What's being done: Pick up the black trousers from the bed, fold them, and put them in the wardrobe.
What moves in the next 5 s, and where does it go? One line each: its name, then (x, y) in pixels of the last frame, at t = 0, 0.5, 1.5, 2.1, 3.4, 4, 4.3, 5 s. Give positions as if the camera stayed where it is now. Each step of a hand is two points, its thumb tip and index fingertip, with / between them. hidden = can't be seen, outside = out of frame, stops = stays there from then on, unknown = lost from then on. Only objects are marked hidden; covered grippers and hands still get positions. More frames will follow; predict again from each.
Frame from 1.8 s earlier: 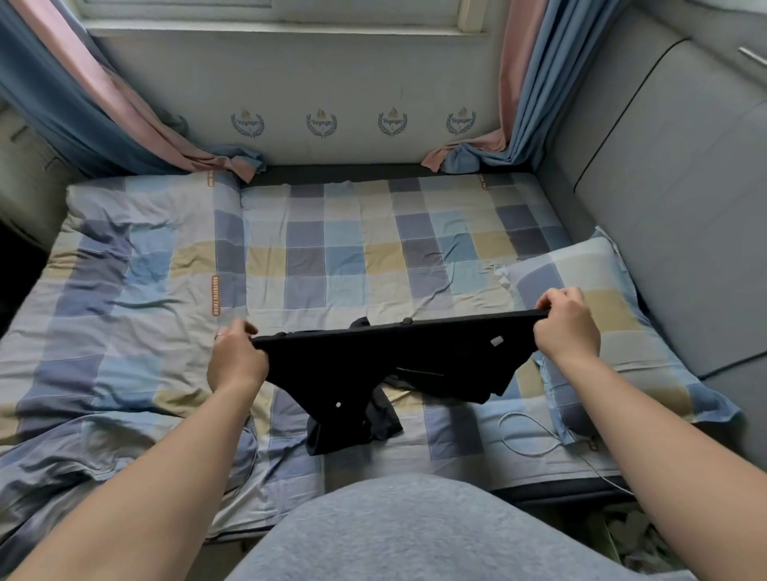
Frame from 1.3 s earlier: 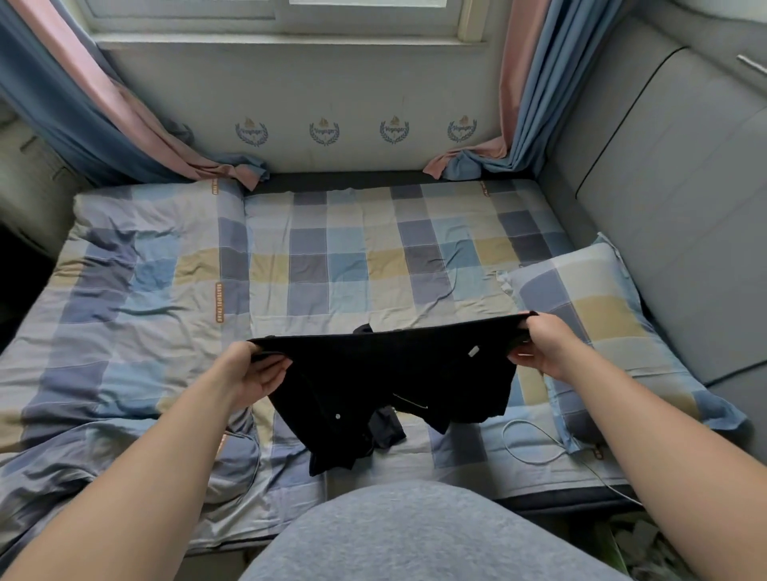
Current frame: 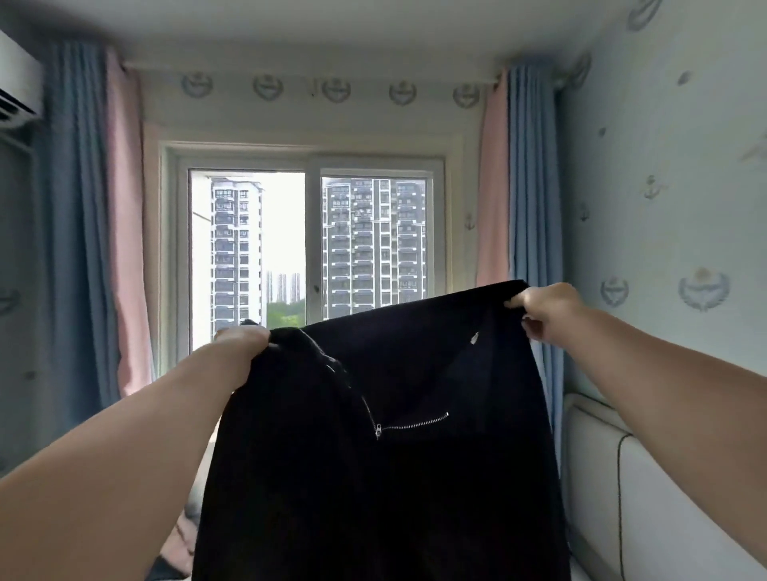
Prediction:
black denim trousers: (378, 467) (394, 426) (346, 384) (174, 384) outside outside outside outside
left hand: (261, 338)/(264, 351) (319, 292)/(329, 291) (287, 269)/(295, 264) (61, 249)/(81, 240) outside outside outside outside
right hand: (506, 312)/(512, 309) (439, 283)/(440, 283) (367, 293)/(385, 312) (195, 256)/(203, 255) outside outside outside outside

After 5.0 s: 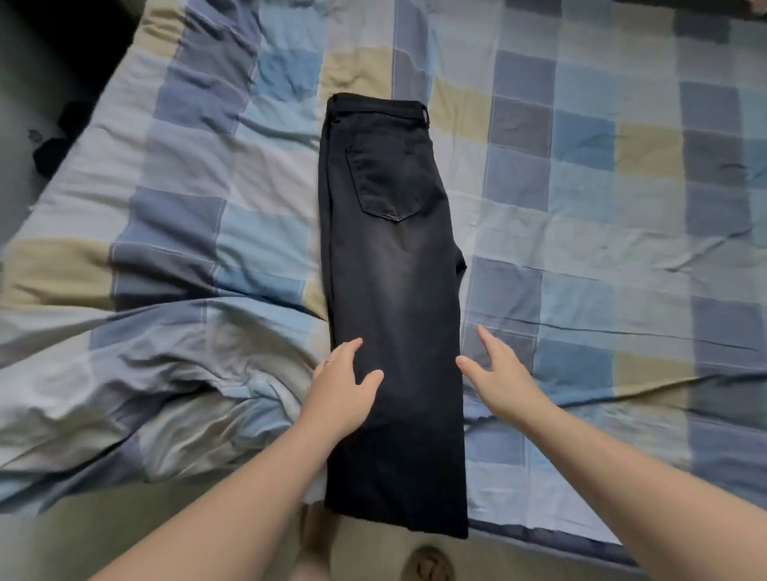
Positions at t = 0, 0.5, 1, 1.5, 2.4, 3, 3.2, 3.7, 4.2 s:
black denim trousers: (393, 311) (393, 311) (402, 368) (408, 410) (368, 523) outside outside outside outside
left hand: (377, 367)/(358, 335) (373, 555)/(348, 512) (367, 502)/(343, 485) outside outside outside outside outside outside
right hand: (458, 353)/(479, 323) (473, 517)/(487, 472) (440, 490)/(451, 477) outside outside outside outside unknown

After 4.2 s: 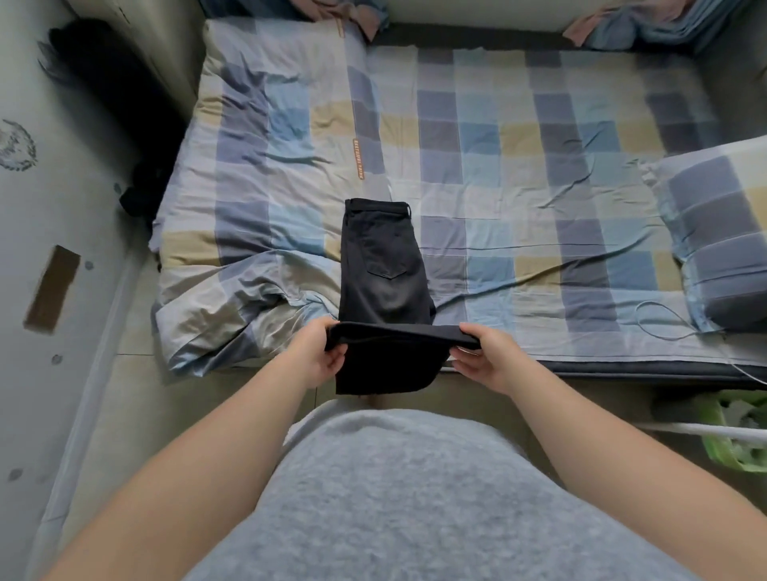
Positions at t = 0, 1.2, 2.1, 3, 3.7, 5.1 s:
black denim trousers: (386, 305) (382, 266) (382, 276) (387, 291) (390, 244) (394, 251)
left hand: (338, 328)/(342, 329) (361, 221)/(366, 229) (352, 352)/(330, 354) (357, 384)/(360, 383) (364, 251)/(368, 262) (374, 253)/(347, 230)
right hand: (457, 329)/(455, 333) (411, 223)/(409, 229) (410, 344)/(418, 351) (424, 373)/(427, 381) (436, 251)/(433, 255) (418, 252)/(434, 246)

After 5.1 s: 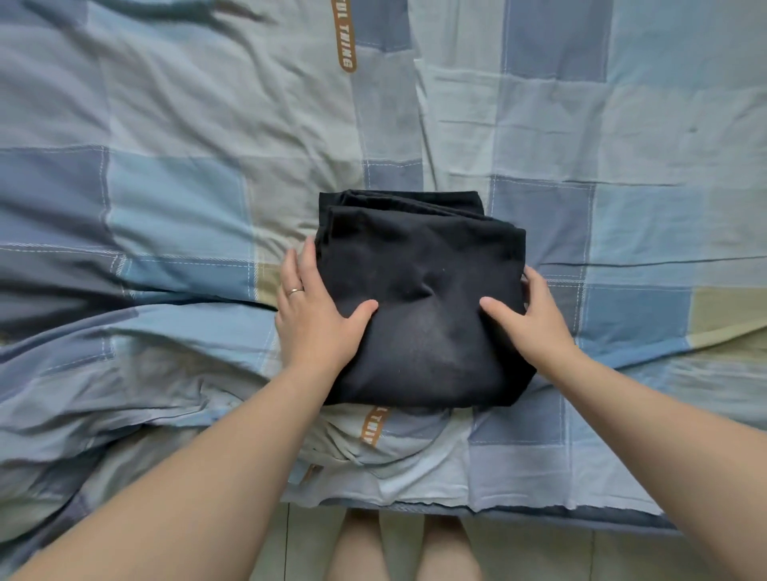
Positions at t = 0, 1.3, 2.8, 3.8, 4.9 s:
black denim trousers: (422, 302) outside hidden hidden outside
left hand: (373, 300)/(307, 240) outside unknown
right hand: (479, 300)/(514, 265) outside unknown

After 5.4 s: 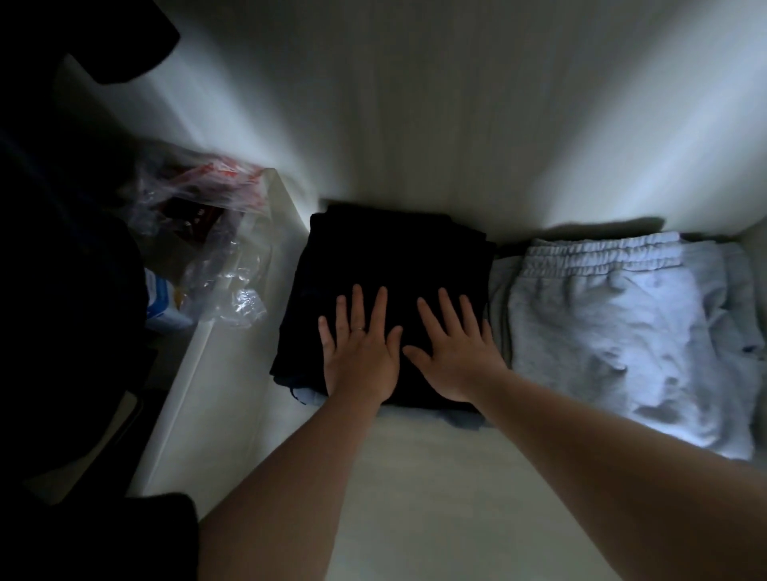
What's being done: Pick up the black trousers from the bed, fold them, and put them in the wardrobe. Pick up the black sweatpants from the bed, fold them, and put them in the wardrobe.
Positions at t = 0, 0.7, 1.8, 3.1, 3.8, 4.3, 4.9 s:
left hand: (394, 324)/(377, 286) outside unknown
right hand: (406, 344)/(422, 296) outside unknown

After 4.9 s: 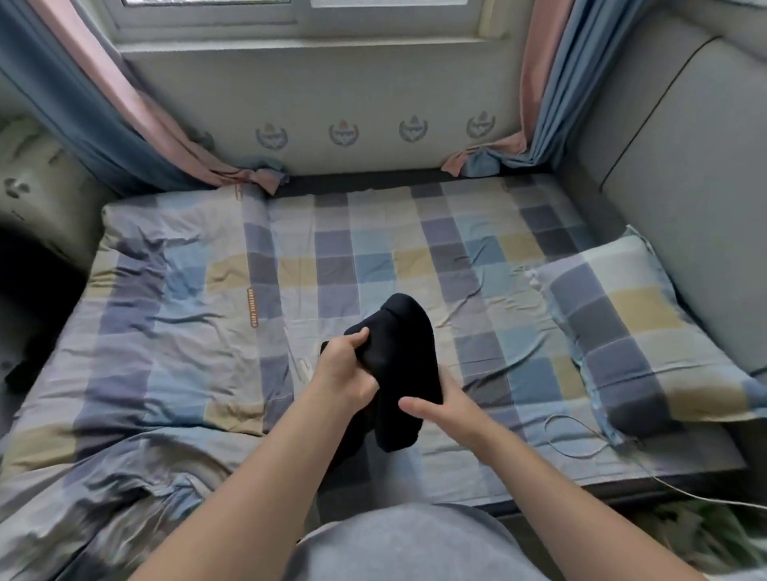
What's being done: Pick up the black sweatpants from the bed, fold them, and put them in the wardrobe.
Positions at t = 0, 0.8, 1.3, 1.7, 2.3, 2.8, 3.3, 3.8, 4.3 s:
black sweatpants: (393, 365) (535, 351) (547, 343) (500, 362) (518, 361) (525, 350) (505, 357) (515, 374) (534, 365)
left hand: (370, 335)/(384, 337) (546, 379)/(506, 315) (520, 334)/(521, 338) (496, 272)/(500, 296) (502, 259)/(507, 265) (499, 353)/(509, 350) (516, 276)/(519, 279) (502, 390)/(478, 343) (479, 362)/(480, 367)
right hand: (397, 402)/(412, 362) (566, 291)/(562, 285) (621, 270)/(617, 254) (532, 329)/(522, 316) (526, 329)/(524, 329) (545, 293)/(538, 271) (495, 397)/(495, 391) (535, 332)/(523, 329) (574, 311)/(559, 309)

